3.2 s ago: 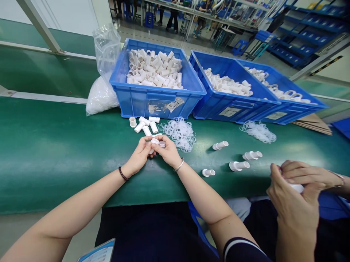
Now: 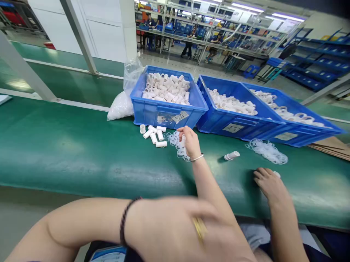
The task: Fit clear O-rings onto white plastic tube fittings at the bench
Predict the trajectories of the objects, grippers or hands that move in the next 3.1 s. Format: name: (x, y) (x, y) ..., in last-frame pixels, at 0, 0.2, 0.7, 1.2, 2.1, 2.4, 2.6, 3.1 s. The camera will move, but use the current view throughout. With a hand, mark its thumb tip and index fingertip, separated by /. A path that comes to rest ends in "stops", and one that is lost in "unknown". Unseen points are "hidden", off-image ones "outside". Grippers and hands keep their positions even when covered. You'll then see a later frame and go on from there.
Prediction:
white tube fitting: (161, 144) (161, 144) (155, 138) (157, 140) (161, 144) (161, 140) (159, 143) (160, 144)
left hand: (196, 239)/(216, 235) (162, 148)/(165, 144) (158, 141)/(155, 137) (159, 143)/(160, 138) (164, 146)/(164, 142) (162, 141)/(162, 140) (161, 138)/(162, 140) (160, 138)/(162, 142)
right hand: (184, 127)/(177, 131) (174, 136)/(172, 137) (163, 145)/(162, 145) (170, 141)/(168, 142) (165, 140)/(166, 143) (166, 139)/(163, 140) (164, 140)/(163, 140) (163, 141)/(164, 139)

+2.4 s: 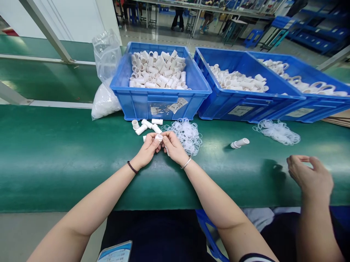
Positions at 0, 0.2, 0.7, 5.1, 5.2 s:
left hand: (159, 139)/(160, 138) (158, 137)/(159, 137) (157, 136)/(160, 140) (169, 146)/(169, 140) (169, 146)/(169, 140)

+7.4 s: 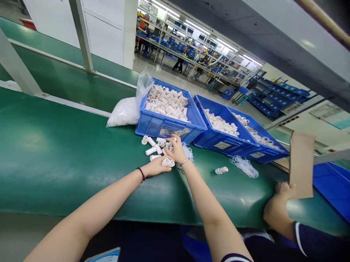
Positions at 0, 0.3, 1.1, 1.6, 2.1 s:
white tube fitting: (171, 163) (170, 159) stops
left hand: (172, 170)/(175, 162) (173, 165)/(172, 158) (173, 162)/(172, 151) (173, 162)/(173, 154) (173, 163)/(171, 157)
right hand: (167, 148)/(166, 140) (184, 146)/(185, 137) (185, 156)/(180, 147) (180, 152)/(178, 152) (181, 154)/(180, 154)

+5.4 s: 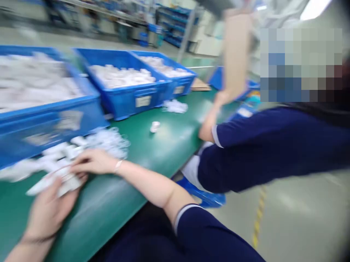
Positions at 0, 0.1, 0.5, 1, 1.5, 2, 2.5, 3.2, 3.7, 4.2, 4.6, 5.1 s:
white tube fitting: hidden hidden (38, 191) (34, 190) (60, 185) (73, 179) (78, 179) (75, 179) (68, 176) (69, 182) (70, 181) (58, 181)
white tube fitting: hidden (65, 178) (50, 186) (44, 181) (111, 125) (131, 130) stops
clear O-ring: hidden hidden hidden hidden hidden hidden hidden (69, 162) (63, 167) (67, 175) (73, 178) (51, 177)

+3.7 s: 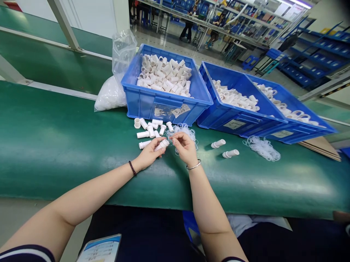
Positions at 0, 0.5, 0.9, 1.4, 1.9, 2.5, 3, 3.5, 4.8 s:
white tube fitting: (162, 146) (162, 150) (164, 150) (161, 145) (160, 146) (161, 146) (160, 148) (159, 143) (211, 139)
white tube fitting: hidden hidden hidden hidden hidden hidden hidden (143, 142) (157, 148)
clear O-ring: (171, 140) (167, 146) (169, 150) (164, 142) (162, 142) hidden hidden hidden hidden
left hand: (167, 149)/(166, 139) (167, 152)/(166, 148) (168, 154)/(168, 149) (163, 143)/(163, 141) (161, 141)/(161, 141) (162, 142)/(164, 138) (160, 140)/(165, 139) (156, 137)/(160, 138) (159, 151)/(158, 148)
right hand: (173, 140)/(173, 140) (169, 145)/(166, 145) (169, 145)/(169, 144) (167, 142)/(166, 141) (165, 144)/(163, 141) (164, 145)/(164, 142) (166, 144)/(166, 142) (161, 153)/(164, 151) (181, 141)/(179, 141)

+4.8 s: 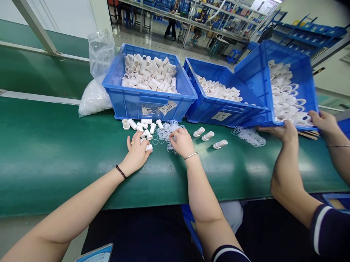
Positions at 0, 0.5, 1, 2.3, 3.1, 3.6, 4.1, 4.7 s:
white tube fitting: (148, 147) (151, 149) (144, 141) (146, 142) (153, 147) (152, 147) (154, 148) (147, 143)
clear O-ring: hidden hidden (155, 143) (156, 142) (157, 143) (156, 145) (158, 148) (149, 139)
left hand: (150, 150)/(149, 147) (155, 152)/(156, 144) (154, 143)/(150, 143) (153, 145)/(152, 143) (158, 148)/(156, 143) (156, 148)/(155, 147) (155, 151)/(157, 145) (148, 139)/(149, 138)
right hand: (171, 138)/(170, 138) (170, 136)/(168, 136) (159, 142)/(157, 143) (159, 141)/(160, 140) (157, 141)/(158, 141) (156, 142)/(156, 143) (156, 141)/(157, 143) (153, 142)/(151, 140)

